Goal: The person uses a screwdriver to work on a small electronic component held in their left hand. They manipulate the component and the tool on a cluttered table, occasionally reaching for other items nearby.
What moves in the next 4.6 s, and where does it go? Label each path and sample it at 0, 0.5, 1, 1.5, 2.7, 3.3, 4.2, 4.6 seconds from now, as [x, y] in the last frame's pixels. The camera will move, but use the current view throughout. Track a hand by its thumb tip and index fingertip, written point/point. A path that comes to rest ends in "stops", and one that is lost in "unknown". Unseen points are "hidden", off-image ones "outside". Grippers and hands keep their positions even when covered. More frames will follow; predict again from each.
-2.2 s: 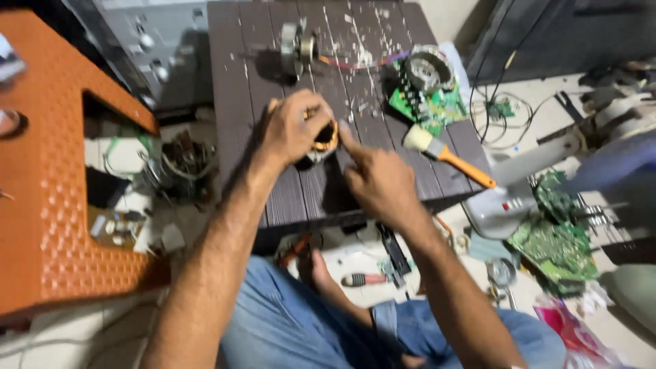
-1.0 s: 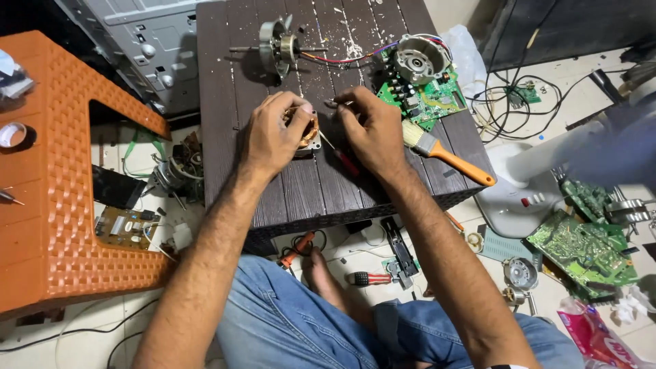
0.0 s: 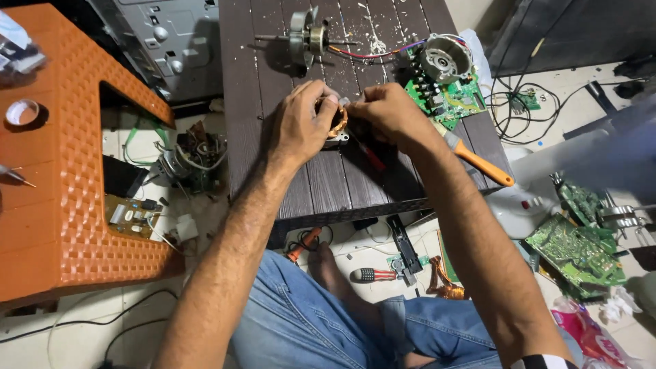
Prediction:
small grey sandpaper piece: [344, 103] [347, 107] [348, 124] [349, 126] [346, 121] [347, 108] [345, 122] [345, 123]
left hand: [335, 100]/[337, 104] [328, 93]/[332, 104] [326, 90]/[333, 101] [329, 91]/[333, 104] [321, 88]/[326, 100] stops
right hand: [350, 108]/[356, 117] [345, 111]/[360, 121] [344, 126]/[359, 137] [349, 128]/[356, 137] [347, 121]/[351, 133] [347, 110]/[363, 123] [343, 121]/[357, 131] [341, 126]/[361, 136]

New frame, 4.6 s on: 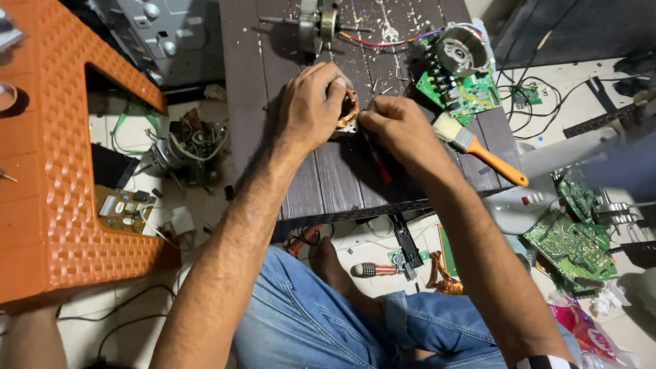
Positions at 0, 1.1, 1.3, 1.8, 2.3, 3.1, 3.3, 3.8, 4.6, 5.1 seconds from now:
small grey sandpaper piece: [361, 115] [381, 93] [379, 100] [371, 113] stops
right hand: [358, 119]/[381, 131] [382, 91]/[397, 108] [379, 100]/[390, 104] [415, 124]/[415, 107] [380, 231]/[380, 231] [359, 215]/[378, 207] [360, 207]/[386, 200] [372, 200]/[376, 197] [365, 217]/[364, 202] [364, 228]/[363, 213]

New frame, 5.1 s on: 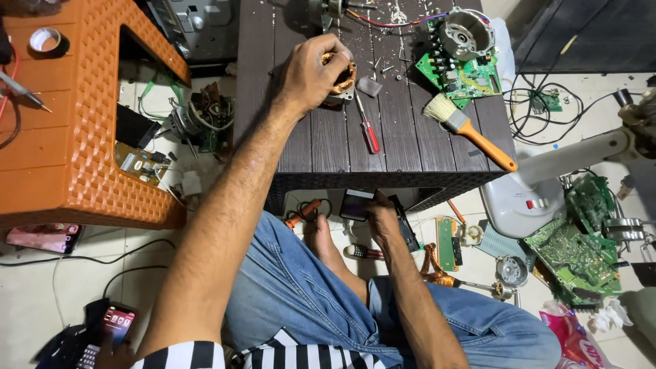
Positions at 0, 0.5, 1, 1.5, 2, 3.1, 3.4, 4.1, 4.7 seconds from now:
right hand: [361, 209]/[362, 195] [360, 211]/[364, 203] [355, 207]/[362, 200] [370, 190]/[359, 191] [367, 182]/[360, 178] [373, 185]/[375, 179] [371, 181]/[373, 175] [370, 202]/[372, 190] [334, 267]/[345, 254]

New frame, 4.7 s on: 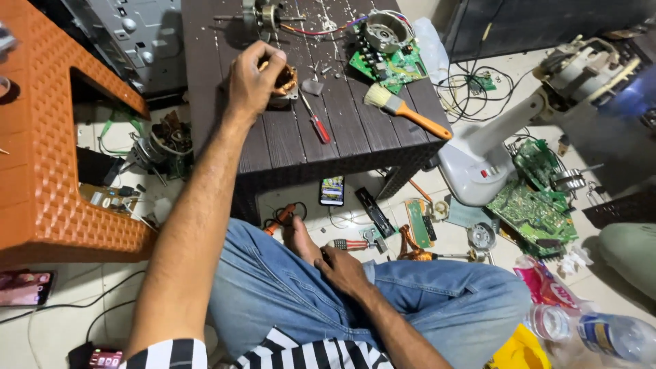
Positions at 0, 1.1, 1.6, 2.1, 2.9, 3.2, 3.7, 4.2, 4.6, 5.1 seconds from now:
left hand: [281, 54]/[280, 62] [278, 90]/[245, 57] [296, 101]/[271, 63] [294, 102]/[268, 63] [302, 110]/[276, 60] [304, 116]/[289, 53] [301, 109]/[304, 64] [298, 108]/[304, 65] stops
right hand: [315, 260]/[324, 248] [304, 301]/[331, 283] [321, 287]/[319, 273] [321, 86]/[323, 72] [312, 78]/[319, 88] [313, 82]/[321, 92] [317, 85]/[320, 96] [314, 86]/[320, 98] [312, 77]/[318, 91] [307, 80]/[315, 96]

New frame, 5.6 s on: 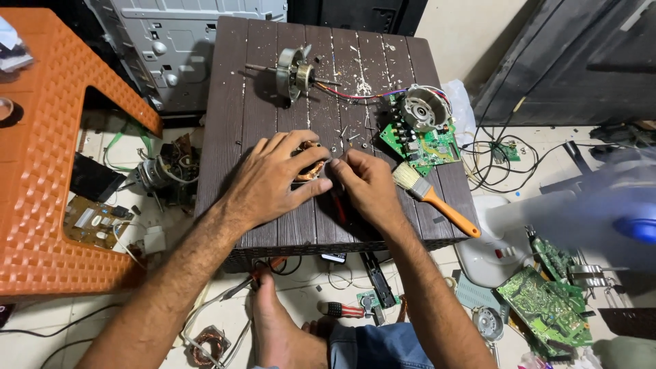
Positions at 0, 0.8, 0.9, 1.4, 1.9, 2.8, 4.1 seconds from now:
small red-handled screwdriver: [337, 203] [360, 191] [369, 200] [387, 184] [365, 177] [355, 185] [357, 192]
right hand: [337, 161]/[339, 178] [367, 207]/[346, 196] [384, 208]/[366, 189] [370, 194]/[377, 194] [343, 168]/[340, 163] [337, 178]/[332, 174] [339, 181]/[335, 177]

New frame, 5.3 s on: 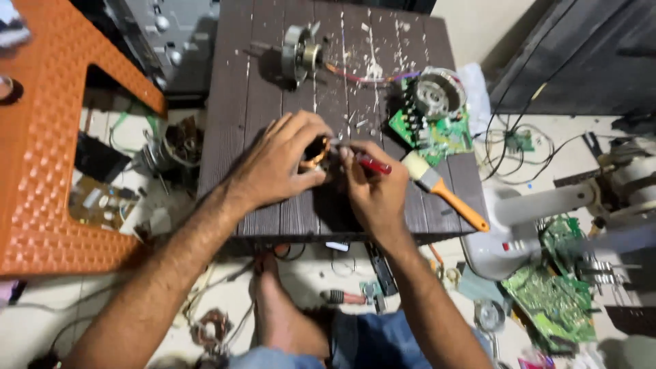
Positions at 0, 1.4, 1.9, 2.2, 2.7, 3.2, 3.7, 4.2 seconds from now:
small red-handled screwdriver: [362, 159] hidden [356, 191] stops
small grey sandpaper piece: [334, 147] hidden [364, 157] [347, 148] [341, 141] stops
left hand: [326, 180]/[330, 136] [316, 196]/[335, 116] [327, 193]/[312, 124] [327, 189]/[313, 128] [332, 177]/[307, 118] [335, 177]/[307, 119] [336, 184]/[309, 124] [334, 184]/[312, 124]
right hand: [345, 149]/[340, 147] [337, 173]/[342, 156] [365, 156]/[373, 164] [340, 159]/[347, 152] [331, 152]/[340, 151] [331, 153]/[336, 151] [332, 145]/[338, 146] [335, 148]/[350, 153]

